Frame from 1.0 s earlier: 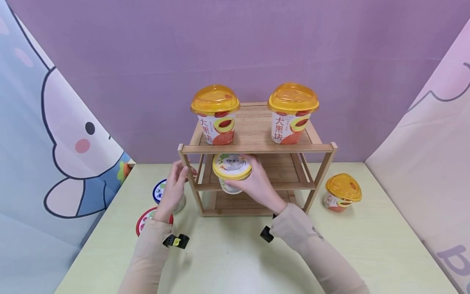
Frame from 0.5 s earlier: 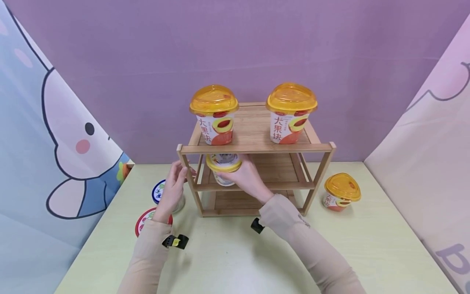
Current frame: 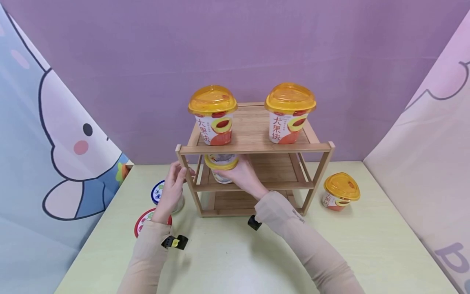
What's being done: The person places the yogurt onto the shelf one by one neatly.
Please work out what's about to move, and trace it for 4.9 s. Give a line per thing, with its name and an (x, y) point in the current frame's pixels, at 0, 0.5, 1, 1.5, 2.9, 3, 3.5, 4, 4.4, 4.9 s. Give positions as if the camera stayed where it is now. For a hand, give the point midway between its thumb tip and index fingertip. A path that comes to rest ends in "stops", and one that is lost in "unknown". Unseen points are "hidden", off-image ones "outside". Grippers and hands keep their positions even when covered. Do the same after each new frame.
right hand: (219, 154) (220, 154) (221, 154) (223, 155) (258, 182) (263, 183) (291, 190) (317, 191) (334, 191) (342, 190)

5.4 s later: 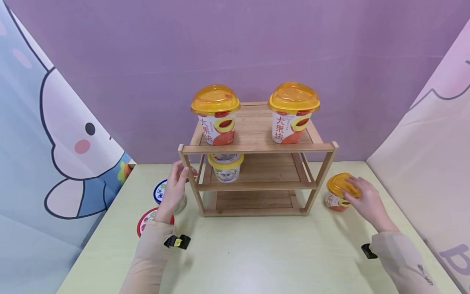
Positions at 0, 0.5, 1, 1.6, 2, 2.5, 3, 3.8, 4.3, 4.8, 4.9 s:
peach yogurt cup with orange domed lid: (342, 192) (341, 192) (341, 192) (341, 192) (341, 192) (341, 192) (341, 191) (347, 189) (352, 190) (360, 195) (359, 195)
right hand: (343, 186) (342, 189) (341, 190) (345, 186) (345, 185) (340, 186) (340, 186) (346, 183) (351, 185) (360, 191) (359, 192)

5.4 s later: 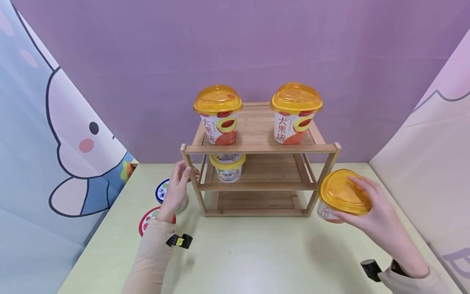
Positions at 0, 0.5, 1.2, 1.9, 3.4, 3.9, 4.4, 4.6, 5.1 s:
peach yogurt cup with orange domed lid: (343, 196) (316, 187) (299, 175) (293, 172) (288, 167) stops
right hand: (341, 196) (314, 185) (297, 168) (291, 158) (286, 152) (291, 152) (305, 162) (312, 167) (335, 171)

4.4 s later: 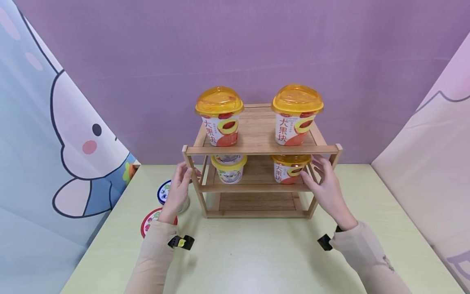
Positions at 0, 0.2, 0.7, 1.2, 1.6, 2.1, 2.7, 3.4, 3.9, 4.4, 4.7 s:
left hand: (191, 165) (191, 165) (191, 165) (191, 165) (191, 166) (191, 164) (184, 171) (166, 190) (162, 210) (163, 223) (163, 227)
right hand: (306, 163) (314, 168) (336, 172) (338, 166) (332, 166) stops

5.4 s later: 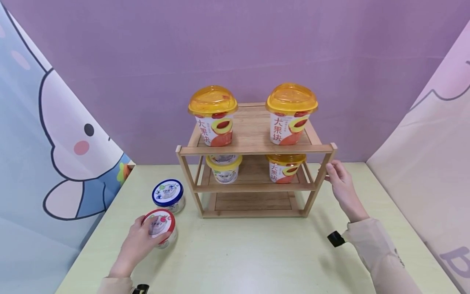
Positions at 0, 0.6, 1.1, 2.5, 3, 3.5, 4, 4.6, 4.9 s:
white yogurt cup with red-rimmed lid: (160, 229) (164, 227) (165, 226) (165, 227) (167, 226) (183, 221) (206, 216) (238, 214) (250, 214)
left hand: (161, 227) (165, 226) (165, 224) (168, 226) (170, 224) (185, 221) (209, 217) (241, 216) (253, 216)

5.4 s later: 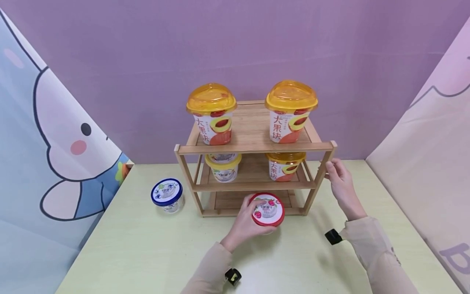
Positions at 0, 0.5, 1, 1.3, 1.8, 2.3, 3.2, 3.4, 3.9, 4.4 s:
white yogurt cup with red-rimmed lid: (267, 212) (275, 208) (280, 204) (281, 200) (280, 197) stops
left hand: (269, 214) (277, 209) (282, 200) (283, 196) (283, 190) (282, 189) (282, 188) (283, 189) (278, 190) (266, 199)

